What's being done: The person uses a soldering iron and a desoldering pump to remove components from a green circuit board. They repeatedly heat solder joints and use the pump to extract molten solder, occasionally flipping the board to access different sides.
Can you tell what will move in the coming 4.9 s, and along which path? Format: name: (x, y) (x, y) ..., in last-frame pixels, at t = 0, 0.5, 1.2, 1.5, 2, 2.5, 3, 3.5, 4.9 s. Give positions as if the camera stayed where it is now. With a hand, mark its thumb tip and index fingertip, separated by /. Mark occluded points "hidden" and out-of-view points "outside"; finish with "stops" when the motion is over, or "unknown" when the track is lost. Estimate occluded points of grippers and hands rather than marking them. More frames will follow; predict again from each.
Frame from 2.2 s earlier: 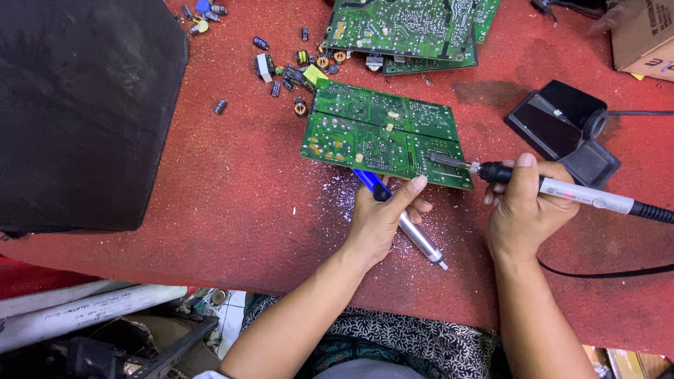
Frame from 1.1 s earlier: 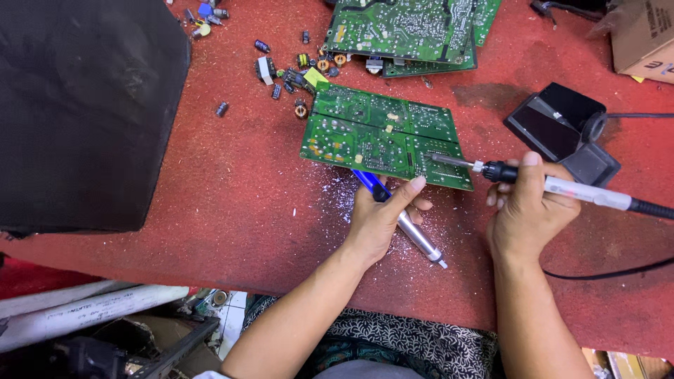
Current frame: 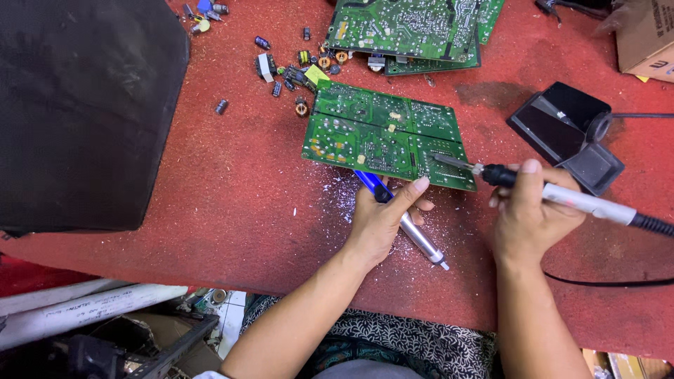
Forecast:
white and black soldering iron: (553, 193) (555, 183) (558, 187) (551, 177) (556, 186) (514, 177) (493, 187) (496, 185) (524, 175)
left hand: (425, 184)/(416, 180) (424, 185)/(416, 180) (427, 181)/(417, 175) (422, 183)/(413, 177) (426, 182)/(420, 178) (423, 185)/(414, 175) (420, 181)/(409, 170) (421, 181)/(409, 167) (424, 189)/(415, 181)
right hand: (533, 163)/(520, 176) (538, 154)/(519, 171) (533, 157)/(518, 177) (532, 150)/(517, 168) (537, 156)/(520, 171) (458, 186)/(504, 140) (452, 182)/(480, 156) (450, 183)/(489, 150) (494, 171)/(511, 140)

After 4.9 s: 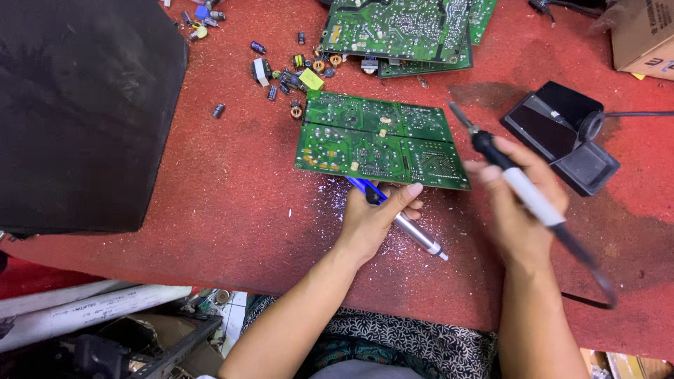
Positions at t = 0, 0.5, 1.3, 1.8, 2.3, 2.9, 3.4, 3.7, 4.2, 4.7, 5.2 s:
white and black soldering iron: (514, 175) (545, 173) (543, 175) (544, 175) (544, 172) (543, 138) (543, 166) (547, 169) (544, 169) stops
right hand: (485, 170)/(501, 140) (535, 158)/(512, 154) (529, 157)/(507, 158) (531, 158)/(513, 160) (530, 152)/(506, 158) (520, 122)/(509, 144) (522, 148)/(505, 153) (533, 151)/(511, 153) (528, 151)/(507, 154) (524, 149)/(507, 158) (520, 150)/(504, 161)

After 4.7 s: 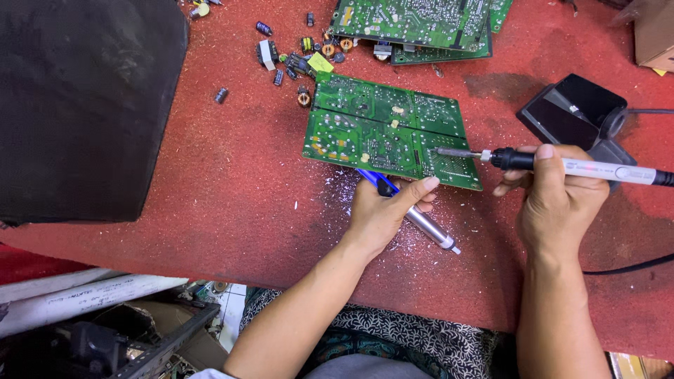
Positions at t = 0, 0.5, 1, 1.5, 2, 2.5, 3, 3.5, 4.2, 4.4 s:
white and black soldering iron: (566, 166) (564, 168) (564, 165) (562, 167) (564, 170) (566, 170) (565, 170) (564, 166) (563, 150) (562, 151)
right hand: (545, 145)/(526, 155) (541, 147)/(523, 158) (539, 144)/(525, 157) (536, 145)/(524, 157) (544, 149)/(526, 154) (548, 148)/(527, 154) (548, 149)/(526, 153) (543, 145)/(524, 156) (540, 130)/(522, 144) (539, 131)/(525, 145)

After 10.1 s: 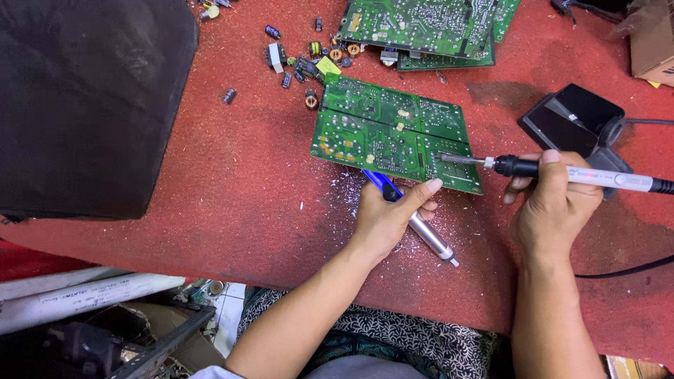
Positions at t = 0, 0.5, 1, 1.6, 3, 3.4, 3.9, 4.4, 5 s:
green circuit board: (396, 134) (396, 134) (397, 128) (400, 115) (422, 55) (423, 57) (410, 130) (413, 135) (413, 135)
white and black soldering iron: (568, 174) (566, 176) (529, 178) (543, 167) (564, 82) (563, 84) (516, 188) (595, 184) (572, 189)
blue and silver desoldering pump: (406, 211) (406, 211) (407, 205) (411, 190) (393, 56) (390, 69) (304, 177) (289, 145) (314, 105)
left hand: (435, 185)/(425, 180) (435, 186)/(426, 179) (438, 180)/(427, 170) (446, 158)/(427, 152) (460, 94)/(416, 6) (454, 95)/(419, 12) (352, 129)/(310, 84) (236, 115)/(241, 104) (297, 85)/(284, 68)
right hand: (551, 152)/(527, 163) (547, 155)/(531, 163) (482, 180)/(519, 150) (482, 155)/(535, 135) (496, 76)/(545, 47) (497, 80)/(542, 52) (465, 188)/(496, 158) (603, 170)/(574, 143) (562, 174)/(540, 175)

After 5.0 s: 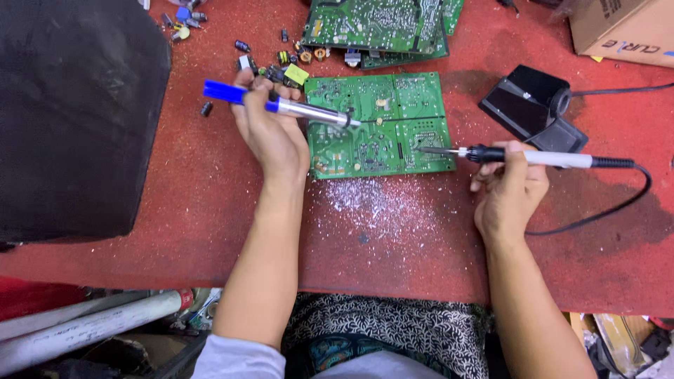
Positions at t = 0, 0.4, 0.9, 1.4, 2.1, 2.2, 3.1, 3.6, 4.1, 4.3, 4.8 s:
white and black soldering iron: (526, 157) (507, 152) (514, 171) (506, 166) (501, 185) (499, 193) (505, 177) (522, 189) (512, 175) (511, 174) (516, 186)
blue and silver desoldering pump: (282, 106) (308, 101) (314, 106) (314, 108) (316, 110) (314, 111) (318, 109) (321, 109) (329, 104) (340, 99) (341, 100)
left hand: (263, 89)/(249, 75) (290, 80)/(285, 57) (308, 86)/(300, 58) (313, 91)/(308, 63) (318, 91)/(308, 63) (316, 90)/(306, 62) (323, 91)/(301, 62) (328, 92)/(308, 64) (341, 93)/(320, 65) (357, 101)/(338, 66) (358, 101)/(339, 65)
right hand: (515, 145)/(497, 148) (498, 141)/(486, 140) (500, 158)/(490, 157) (493, 152)/(486, 150) (484, 162)/(488, 174) (481, 169)/(487, 182) (490, 151)/(483, 160) (510, 163)/(504, 180) (495, 150)/(489, 164) (497, 150)/(489, 161) (500, 159)/(496, 175)

